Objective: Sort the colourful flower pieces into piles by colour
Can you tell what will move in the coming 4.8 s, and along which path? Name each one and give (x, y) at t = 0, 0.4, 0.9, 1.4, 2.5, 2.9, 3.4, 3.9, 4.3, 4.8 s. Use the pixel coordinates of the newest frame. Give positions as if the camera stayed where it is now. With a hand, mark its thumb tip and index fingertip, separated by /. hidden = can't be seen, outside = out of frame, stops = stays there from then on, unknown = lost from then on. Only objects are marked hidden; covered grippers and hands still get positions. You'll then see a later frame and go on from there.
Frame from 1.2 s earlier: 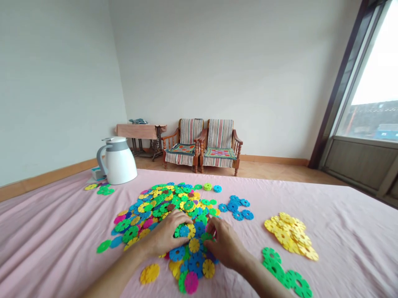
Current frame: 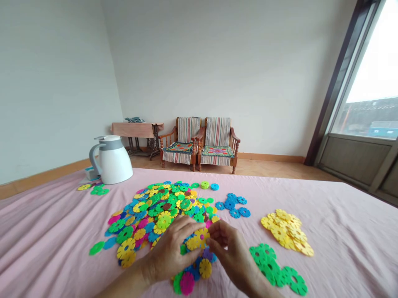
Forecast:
yellow flower piece: (198, 238) (267, 217) hidden hidden hidden hidden hidden hidden hidden hidden
blue flower piece: (192, 265) (192, 265) (192, 265) (193, 263) (227, 203) (232, 202) hidden hidden hidden hidden
left hand: (202, 248)/(208, 227) (192, 261)/(197, 246) (187, 241)/(195, 244) (194, 290)/(204, 259) (224, 200)/(225, 199) (223, 200)/(224, 199) (186, 254)/(199, 241) (195, 224)/(198, 222) (192, 222)/(199, 219) (195, 240)/(199, 224)
right hand: (208, 238)/(208, 239) (272, 213)/(270, 214) (301, 221)/(301, 219) (251, 209)/(247, 209) (256, 216)/(251, 217) (255, 217)/(250, 218) (254, 219)/(250, 219) (254, 219)/(249, 219) stops

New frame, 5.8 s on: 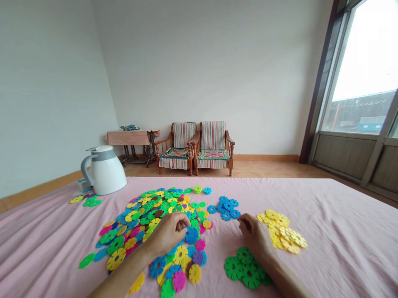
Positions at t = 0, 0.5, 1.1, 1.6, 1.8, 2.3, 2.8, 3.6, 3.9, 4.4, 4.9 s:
blue flower piece: (191, 235) (223, 206) hidden hidden hidden hidden hidden hidden hidden hidden hidden
blue flower piece: hidden hidden (192, 235) (194, 231) (207, 220) (226, 209) hidden hidden hidden hidden hidden
green flower piece: hidden hidden hidden hidden hidden hidden (193, 231) (239, 235) (243, 254) hidden hidden
left hand: (185, 230)/(190, 229) (220, 204)/(218, 203) (192, 233)/(198, 229) (193, 232)/(196, 229) (208, 220)/(208, 216) (199, 217)/(204, 218) (191, 233)/(196, 236) (192, 219)/(195, 220) (177, 216)/(181, 208) (177, 217)/(181, 213) (176, 215)/(176, 217)
right hand: (242, 222)/(237, 223) (243, 221)/(236, 222) (242, 222)/(236, 224) (241, 222)/(236, 224) (242, 222)/(236, 224) (241, 223)/(235, 224) (241, 222)/(236, 224) (236, 228)/(233, 233) (239, 228)/(243, 240) (235, 228)/(240, 240) (236, 228)/(241, 241)

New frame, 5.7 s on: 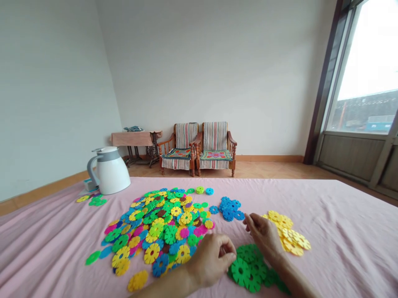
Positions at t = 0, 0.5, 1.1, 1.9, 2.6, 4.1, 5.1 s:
yellow flower piece: (187, 218) (186, 217) (211, 224) hidden hidden hidden hidden
yellow flower piece: hidden hidden hidden (184, 226) (184, 226) (191, 231) (267, 218)
left hand: (231, 255)/(236, 259) (189, 222)/(191, 213) (208, 222)/(208, 227) (189, 210)/(191, 208) (187, 209)/(193, 204) (195, 234)/(196, 232) (196, 219)/(200, 221)
right hand: (245, 214)/(246, 228) (244, 215)/(245, 229) (234, 224)/(231, 222) (274, 211)/(276, 204) (261, 214)/(257, 211) (270, 211)/(270, 208) (260, 214)/(258, 214)

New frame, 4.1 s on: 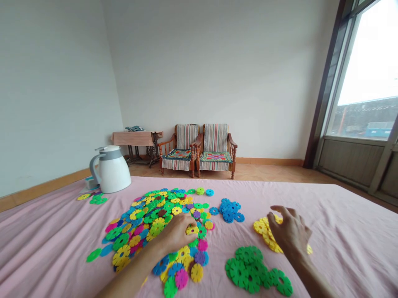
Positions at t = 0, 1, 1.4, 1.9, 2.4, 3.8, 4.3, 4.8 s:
yellow flower piece: (192, 231) (267, 220) hidden hidden hidden hidden hidden hidden
yellow flower piece: hidden hidden hidden hidden hidden (222, 224) (259, 230) (259, 230)
left hand: (195, 234)/(196, 233) (197, 219)/(201, 222) (191, 214)/(195, 213) (198, 211)/(197, 210) (192, 209)/(191, 207) (227, 218)/(222, 218) (209, 204)/(213, 204) unknown
right hand: (270, 213)/(270, 211) (260, 216)/(259, 216) (264, 216)/(262, 218) (250, 222)/(247, 227) (251, 222)/(246, 227) (269, 213)/(271, 208) (270, 213)/(270, 211) (270, 216)/(268, 213)

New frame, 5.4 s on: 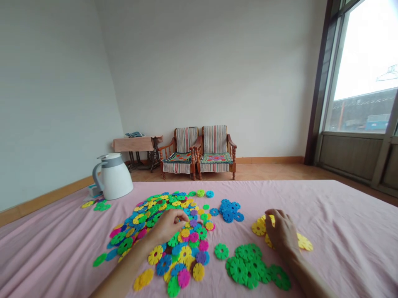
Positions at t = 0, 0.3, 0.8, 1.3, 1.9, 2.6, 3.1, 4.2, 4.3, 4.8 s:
green flower piece: (173, 239) (172, 238) (167, 224) (227, 259) stops
yellow flower piece: hidden hidden hidden hidden hidden hidden (177, 252) (210, 234) (215, 237) (276, 215)
left hand: (187, 226)/(190, 227) (167, 242)/(174, 233) (172, 223)/(172, 223) (213, 236)/(215, 234) (188, 263)/(194, 262) (153, 260)/(154, 226) (175, 259)/(173, 229) (207, 237)/(210, 229) (214, 240)/(215, 229) (193, 228)/(194, 231)
right hand: (268, 217)/(266, 215) (267, 217)/(265, 215) (266, 218)/(264, 218) (267, 217)/(264, 217) (265, 217)/(263, 218) (264, 219)/(262, 219) (263, 219)/(261, 219) (229, 233)/(226, 227) (220, 241)/(219, 239) (274, 211)/(272, 209)

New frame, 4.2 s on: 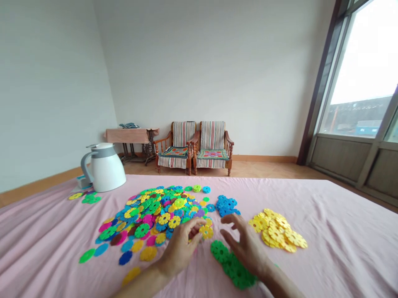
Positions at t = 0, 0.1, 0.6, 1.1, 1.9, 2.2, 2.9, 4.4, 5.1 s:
yellow flower piece: (206, 231) (212, 234) (273, 213) hidden hidden hidden hidden hidden hidden
yellow flower piece: hidden hidden hidden (190, 235) (198, 234) (204, 242) hidden hidden hidden
left hand: (204, 233)/(207, 226) (211, 236)/(212, 226) (188, 224)/(189, 227) (189, 241)/(192, 237) (194, 232)/(195, 235) (206, 243)/(204, 247) (203, 242)/(210, 235) (192, 236)/(196, 231) (185, 222)/(184, 224)
right hand: (227, 230)/(223, 224) (217, 238)/(216, 236) (272, 208)/(269, 207) (259, 213)/(259, 204) (232, 226)/(226, 220) (211, 244)/(209, 248) (270, 208)/(271, 203) (255, 215)/(250, 215) (252, 218)/(246, 217)

